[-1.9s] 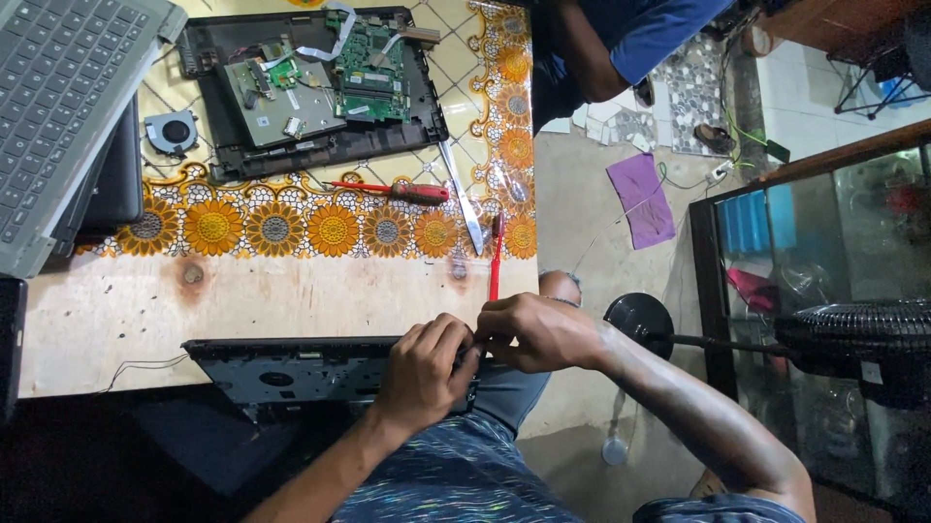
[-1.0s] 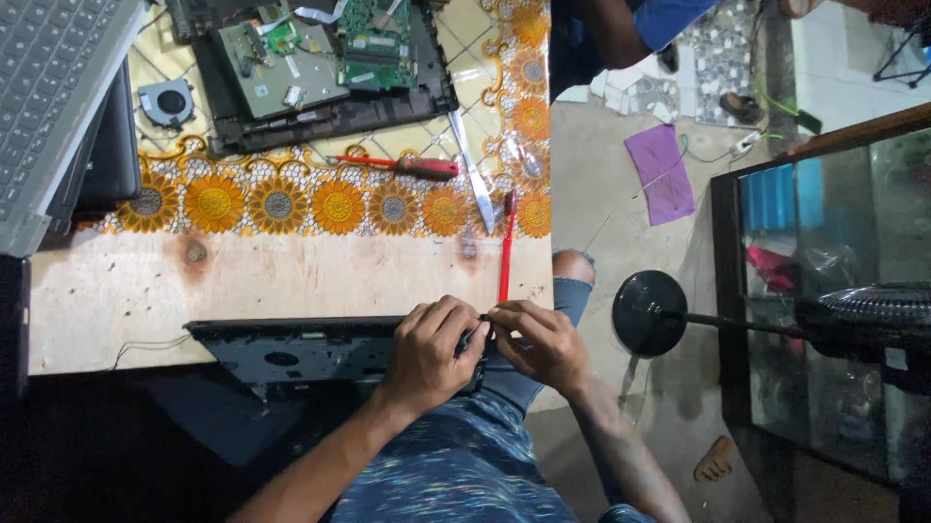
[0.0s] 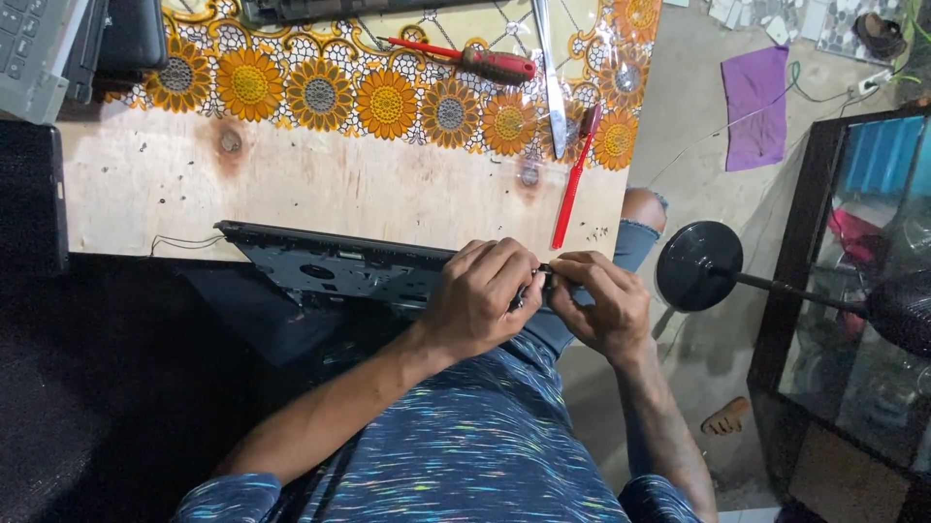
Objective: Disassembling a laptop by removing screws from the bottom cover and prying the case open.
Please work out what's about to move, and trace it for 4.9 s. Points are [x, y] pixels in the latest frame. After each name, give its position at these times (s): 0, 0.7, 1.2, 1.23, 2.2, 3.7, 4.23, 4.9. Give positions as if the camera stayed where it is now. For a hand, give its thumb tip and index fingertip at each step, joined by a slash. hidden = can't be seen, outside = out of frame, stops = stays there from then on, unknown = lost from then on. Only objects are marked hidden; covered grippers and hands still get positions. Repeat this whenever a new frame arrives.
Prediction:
black laptop with exposed underside: [372, 272] [380, 271] [383, 271] [384, 271] [394, 269] [374, 274] [370, 276] [383, 278]
left hand: [540, 275]/[521, 293] [548, 271]/[537, 277] [548, 272]/[534, 281] [547, 273]/[534, 282] [544, 278]/[532, 295] [542, 291]/[535, 286] [524, 278]/[531, 278] [550, 275]/[540, 281]
right hand: [554, 278]/[549, 269] [553, 274]/[553, 272] [553, 276]/[554, 275] [553, 277]/[555, 275] [555, 281]/[556, 278] [542, 287]/[559, 283] [536, 286]/[563, 290] [575, 104]/[550, 72]

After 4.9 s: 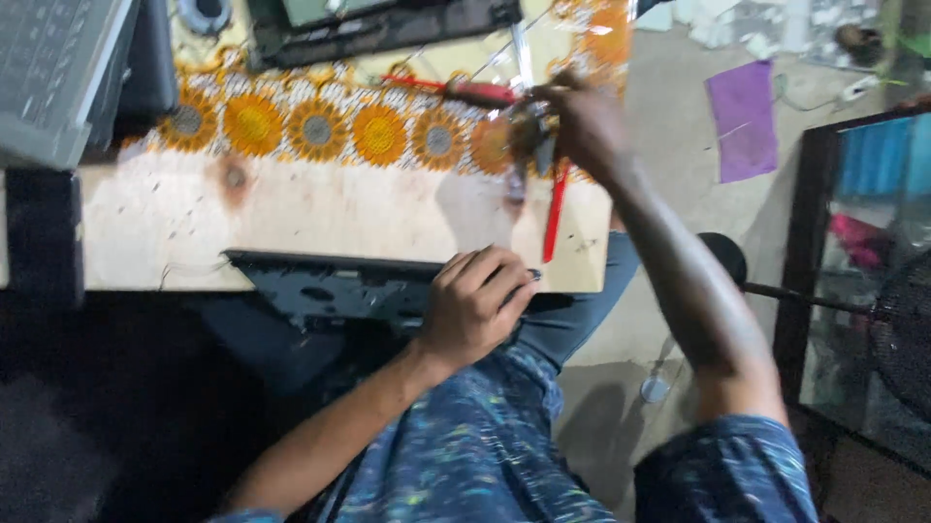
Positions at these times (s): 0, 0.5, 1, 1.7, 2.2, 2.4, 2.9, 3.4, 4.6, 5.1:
black laptop with exposed underside: [378, 289] [374, 290] [370, 294] [367, 294] [366, 296] [359, 299] [306, 287] [260, 243] [310, 201] [313, 199]
silver table knife: [524, 90] [534, 100] [533, 97] [539, 93] [546, 91] [548, 92] [544, 92] [531, 87] [613, 295] [599, 288]
left hand: [535, 278]/[525, 284] [532, 281]/[522, 286] [528, 285]/[520, 268] [498, 291]/[527, 280] [459, 275]/[507, 267] [440, 292]/[503, 274] [408, 276]/[473, 247] [408, 209]/[469, 177] [472, 202]/[523, 174] [543, 283]/[526, 193]
right hand: [555, 123]/[528, 96] [548, 111]/[526, 112] [545, 105]/[521, 117] [551, 111]/[521, 120] [557, 121]/[527, 122] [545, 133]/[532, 120] [550, 116]/[532, 115] [547, 96]/[512, 106] [583, 303]/[582, 253] [581, 301]/[571, 252]

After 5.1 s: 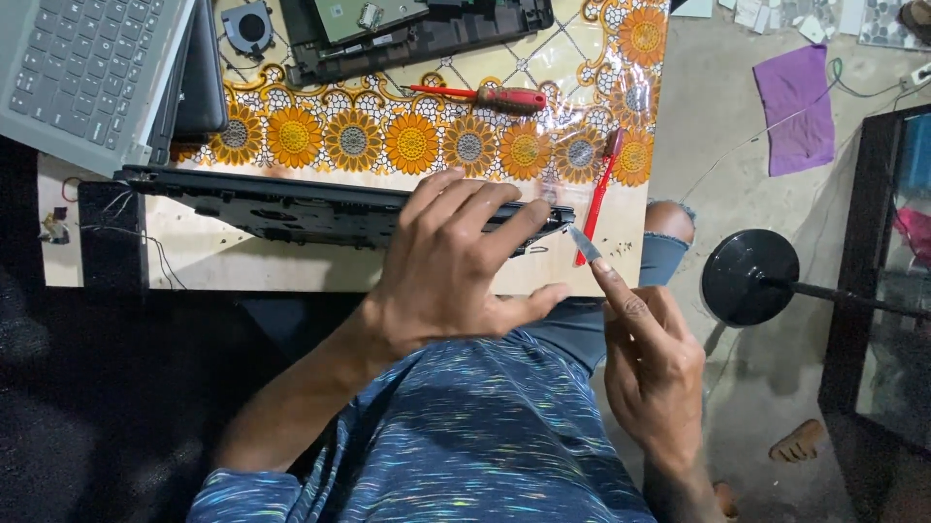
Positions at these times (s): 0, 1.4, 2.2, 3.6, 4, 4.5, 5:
black laptop with exposed underside: [346, 212] [335, 230] [336, 224] [345, 212] [322, 209] [302, 214] [315, 209]
silver table knife: [626, 305] [711, 356] [645, 327] [645, 332] [600, 277] [563, 261] [566, 265]
left hand: [570, 295]/[553, 204] [549, 235]/[548, 248] [547, 236]/[544, 237] [541, 253]/[523, 261] [515, 250]/[493, 264] [511, 255]/[490, 259] [512, 252]/[485, 258]
right hand: [609, 311]/[599, 262] [687, 344]/[618, 270] [629, 325]/[598, 266] [622, 314]/[632, 344] [543, 274]/[557, 233] [505, 249]/[516, 221] [511, 246]/[515, 223]

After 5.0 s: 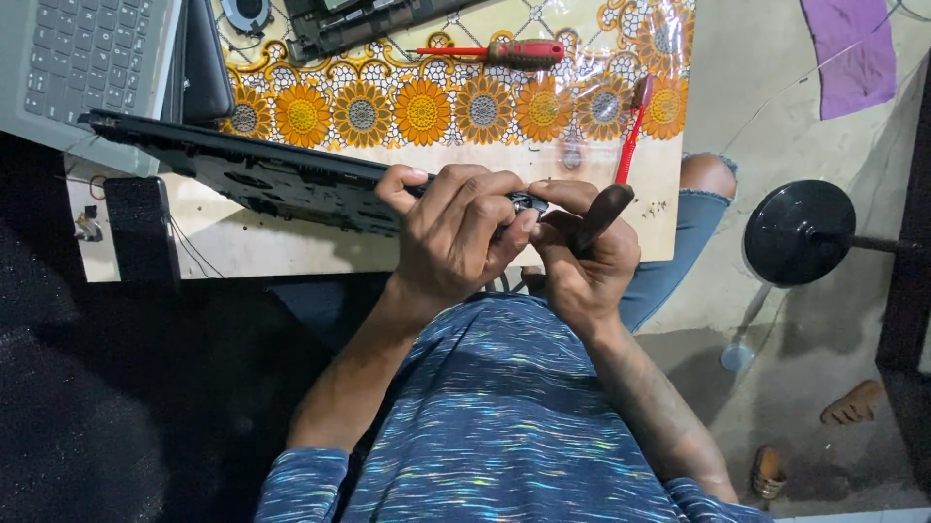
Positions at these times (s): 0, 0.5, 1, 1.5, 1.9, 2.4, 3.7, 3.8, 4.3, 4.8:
black laptop with exposed underside: [320, 186] [318, 187] [301, 205] [286, 222] [282, 223] [276, 219] [276, 230] [271, 231] [264, 253] [277, 254]
silver table knife: [594, 230] [593, 233] [581, 272] [566, 316] [567, 326] [568, 333] [556, 325] [552, 335] [547, 397] [553, 404]
left hand: [532, 218]/[503, 227] [531, 217]/[506, 232] [527, 251]/[507, 250] [502, 274]/[479, 276] [486, 279]/[480, 281] [484, 292]/[482, 297] [460, 312]/[472, 308] [453, 314]/[472, 308] [447, 324]/[441, 345] [459, 324]/[440, 349]
right hand: [531, 212]/[534, 187] [530, 220]/[532, 191] [551, 264]/[540, 233] [542, 252]/[530, 243] [535, 264]/[530, 258] [531, 283]/[518, 269] [556, 352]/[551, 322] [551, 338]/[543, 321] [521, 325]/[525, 331] [523, 338]/[522, 319]

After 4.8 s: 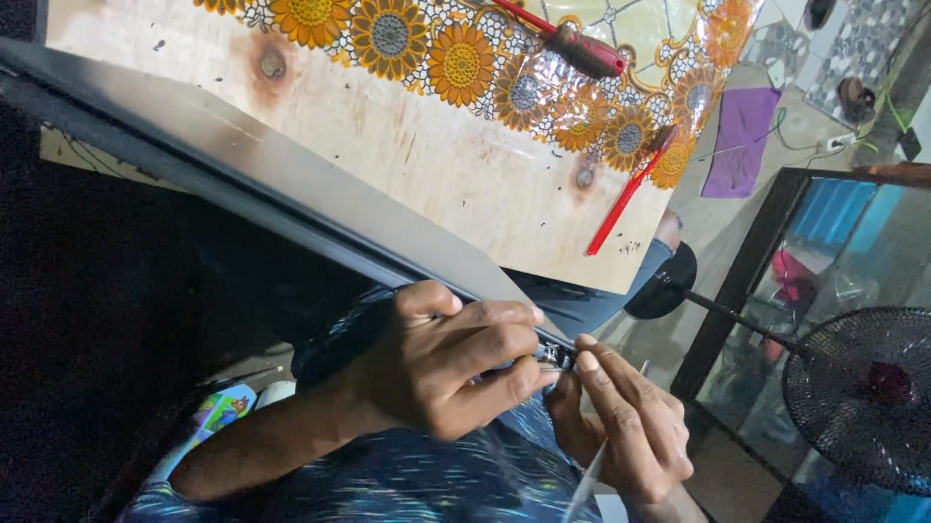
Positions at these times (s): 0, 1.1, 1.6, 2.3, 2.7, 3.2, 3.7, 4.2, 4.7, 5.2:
black laptop with exposed underside: [291, 196] [302, 203] [309, 199] [334, 182] [338, 187] [343, 189] [344, 187] [343, 185] [345, 179] [360, 154]
silver table knife: [604, 453] [599, 445] [603, 441] [610, 429] [605, 432] [605, 430] [607, 428] [611, 428] [638, 418] [665, 345]
left hand: [554, 361]/[515, 382] [526, 368]/[533, 380] [550, 357]/[549, 374] [570, 325]/[570, 354] [570, 330]/[572, 355] [545, 319]/[565, 337] [546, 320]/[566, 333] [557, 318]/[569, 329] [569, 324]/[576, 337] [589, 333]/[586, 332]
right hand: [568, 371]/[581, 355] [556, 377]/[566, 358] [563, 369]/[577, 351] [566, 363]/[584, 345] [562, 367]/[581, 348] [560, 368]/[581, 347] [564, 366]/[584, 347] [565, 364]/[587, 345] [587, 349]/[595, 329] [589, 314]/[612, 305]

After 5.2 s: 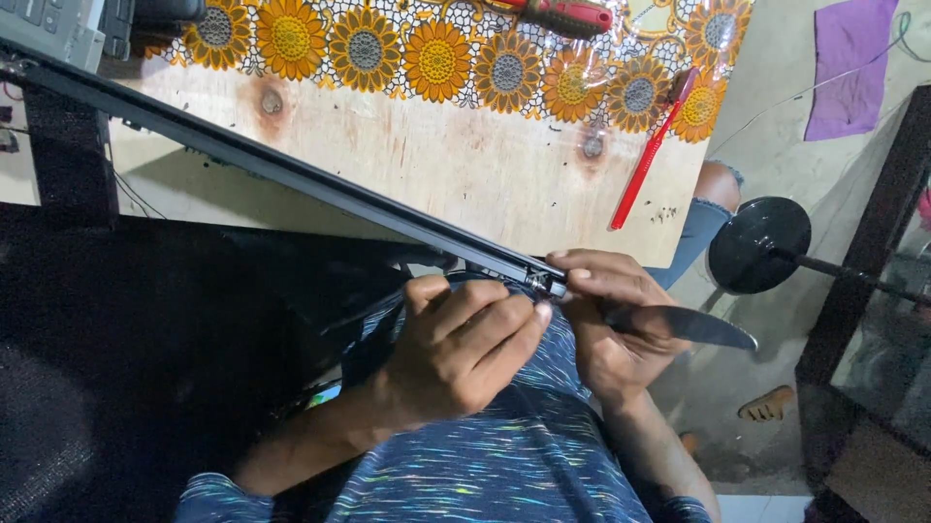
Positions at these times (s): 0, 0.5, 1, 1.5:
black laptop with exposed underside: [284, 170] [363, 128] [359, 132] [365, 138]
silver table knife: [640, 320] [656, 277] [630, 206] [624, 216]
left hand: [545, 313]/[542, 313] [538, 332]/[557, 255] [561, 226]/[525, 138] [514, 155]/[522, 140]
right hand: [557, 293]/[575, 282] [574, 248]/[595, 233] [566, 185]/[577, 164] [540, 209]/[574, 172]

